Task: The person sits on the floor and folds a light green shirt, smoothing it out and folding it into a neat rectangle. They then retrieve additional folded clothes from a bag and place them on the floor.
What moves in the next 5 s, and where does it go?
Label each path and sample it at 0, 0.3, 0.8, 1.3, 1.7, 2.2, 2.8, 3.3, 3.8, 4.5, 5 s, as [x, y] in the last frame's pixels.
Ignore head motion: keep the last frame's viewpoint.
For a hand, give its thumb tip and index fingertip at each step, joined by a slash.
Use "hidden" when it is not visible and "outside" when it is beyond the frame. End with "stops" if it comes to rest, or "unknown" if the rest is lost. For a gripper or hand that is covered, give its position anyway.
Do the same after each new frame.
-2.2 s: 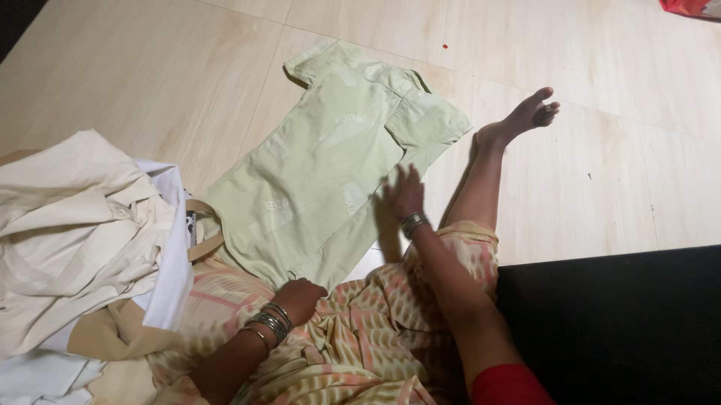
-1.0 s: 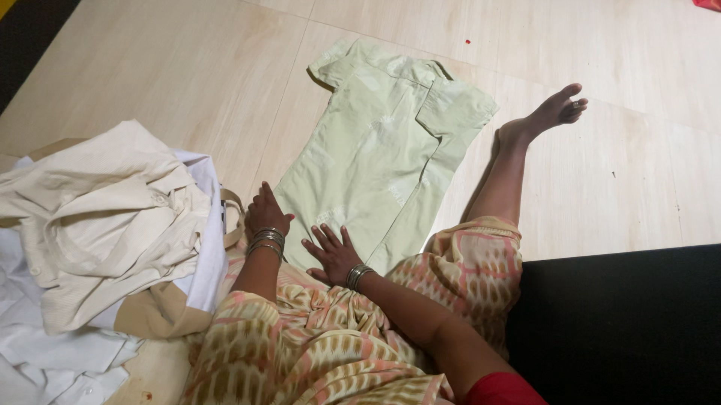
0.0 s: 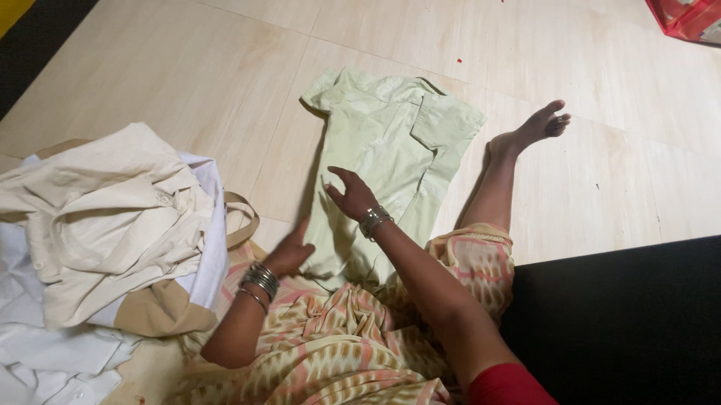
light green shirt: [381, 174] [390, 180] [397, 189] [396, 190] [397, 191] [393, 188] [392, 189] [393, 191] [400, 190] [409, 184] [404, 179]
left hand: [312, 247]/[310, 213] [340, 297]/[348, 262] [348, 329]/[366, 296] [357, 326]/[371, 277] [351, 325]/[366, 277] [350, 324]/[363, 286] [355, 307]/[355, 273] [359, 314]/[364, 268] [355, 319]/[361, 276] [367, 323]/[374, 292] [360, 301]/[360, 273]
right hand: [327, 191]/[331, 172] [328, 189]/[327, 174] [331, 185]/[326, 174] [409, 147]/[412, 139] [402, 150]/[417, 142] [317, 175]/[306, 162] [321, 148]/[313, 128] [398, 161]/[412, 144] [411, 137]/[424, 113] [362, 203]/[370, 180] [348, 206]/[361, 181]

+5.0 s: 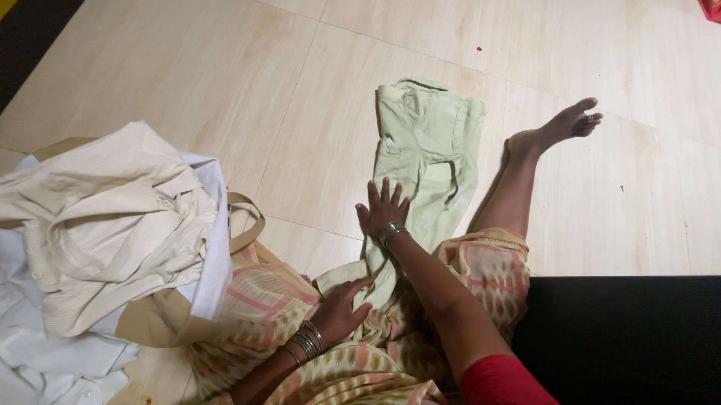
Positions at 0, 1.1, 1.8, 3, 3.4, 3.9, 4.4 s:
light green shirt: [417, 182] [392, 170] [399, 169] [391, 178] [391, 173] [386, 177] [383, 185]
left hand: [369, 307]/[369, 278] [339, 262]/[357, 229] [344, 235]/[332, 231] [366, 252]/[370, 247] [367, 299]/[364, 294] [366, 324]/[375, 313] [369, 332]/[379, 308]
right hand: [358, 208]/[372, 183] [394, 191]/[406, 173] [399, 239]/[407, 229] [395, 280]/[394, 276] [376, 293]/[367, 293] [401, 210]/[413, 209] [415, 218]/[416, 208]

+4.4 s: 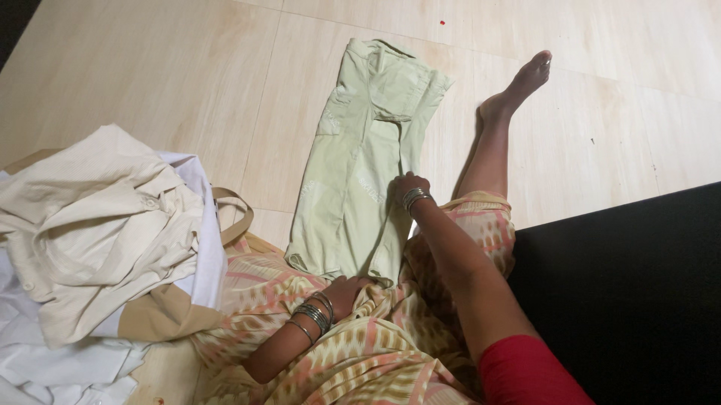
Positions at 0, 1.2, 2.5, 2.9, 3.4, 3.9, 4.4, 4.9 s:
light green shirt: [360, 161] [362, 149] [356, 141] [356, 141] [350, 147] [349, 149] [344, 148] [353, 148]
left hand: [365, 306]/[371, 283] [365, 242]/[352, 230] [340, 220]/[341, 204] [339, 234]/[338, 225] [350, 251]/[358, 229] [344, 253]/[352, 228] [335, 253]/[325, 222] [345, 247]/[346, 222]
right hand: [397, 190]/[397, 181] [362, 265]/[357, 241] [390, 165]/[390, 168] [415, 165]/[418, 168] [383, 153]/[379, 146] [419, 124]/[419, 116] [366, 143]/[366, 117] [339, 207]/[342, 176]

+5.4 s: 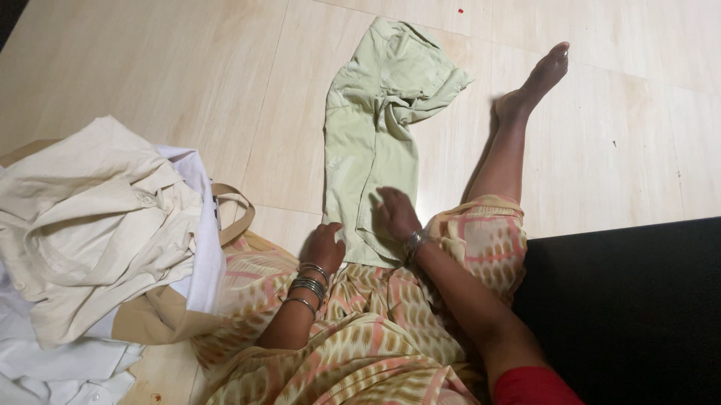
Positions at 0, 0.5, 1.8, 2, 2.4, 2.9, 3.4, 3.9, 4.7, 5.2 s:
light green shirt: [374, 144] [373, 150] [332, 142] [323, 142] [310, 146] [305, 152] [312, 176] [315, 183] [307, 183] [328, 177]
tote bag of clothes: [113, 232] [113, 232] [104, 224] [90, 219] [76, 221] [86, 226] stops
left hand: [339, 239]/[340, 225] [332, 256]/[327, 256] [236, 216]/[235, 186] [217, 219]/[210, 185] [194, 219]/[178, 185] [309, 207]/[304, 190] [289, 218]/[286, 219] [348, 219]/[356, 210] [373, 129]/[372, 116] [338, 87]/[335, 94]
right hand: [377, 208]/[378, 189] [371, 270]/[359, 248] [385, 207]/[381, 205] [392, 206]/[389, 205] [402, 171]/[407, 156] [417, 135]/[428, 115] [441, 190]/[439, 180] [396, 197]/[395, 189] [420, 122]/[423, 113] [406, 159]/[421, 146]

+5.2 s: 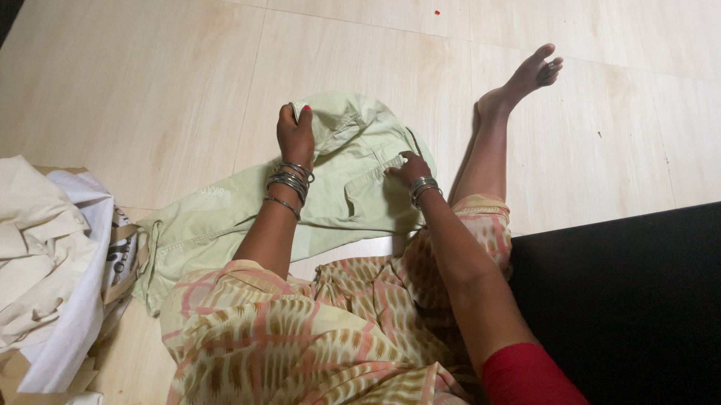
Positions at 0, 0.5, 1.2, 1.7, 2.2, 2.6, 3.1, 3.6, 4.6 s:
light green shirt: [306, 197] [310, 191] [287, 201] [293, 201] [292, 202] [290, 203] [290, 203] [298, 201] [298, 200]
left hand: [307, 107]/[305, 114] [313, 94]/[312, 94] [363, 134]/[367, 128] [342, 219]/[347, 206] [314, 240]/[313, 232] [310, 228]/[300, 201] [309, 234]/[288, 203] unknown
right hand: [388, 172]/[403, 157] [389, 127]/[391, 124] [359, 171]/[366, 146] [399, 172]/[399, 176] [418, 179]/[430, 163] [329, 192]/[326, 166] [421, 167]/[429, 146] [377, 214]/[377, 201] [377, 191]/[389, 164]

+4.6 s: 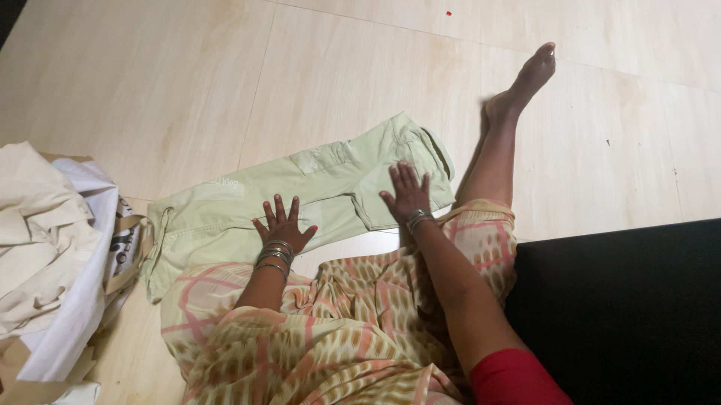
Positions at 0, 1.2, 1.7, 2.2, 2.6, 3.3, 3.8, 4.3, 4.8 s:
light green shirt: [302, 197] [332, 164] [331, 165] [332, 162] [344, 165] [344, 164] [345, 174] stops
left hand: [315, 230]/[294, 197] [303, 217]/[283, 192] [285, 216]/[259, 193] [251, 219]/[231, 211] [245, 241]/[228, 237] [257, 245]/[244, 231] [251, 267]/[240, 258] [239, 244]/[225, 246] [284, 254]/[286, 209]
right hand: [381, 190]/[393, 164] [347, 196]/[342, 172] [367, 201]/[378, 176] [368, 225]/[378, 198] [348, 239]/[350, 213] [317, 252]/[310, 232] [315, 248]/[314, 238] [318, 250]/[317, 247] [315, 253]/[310, 226]

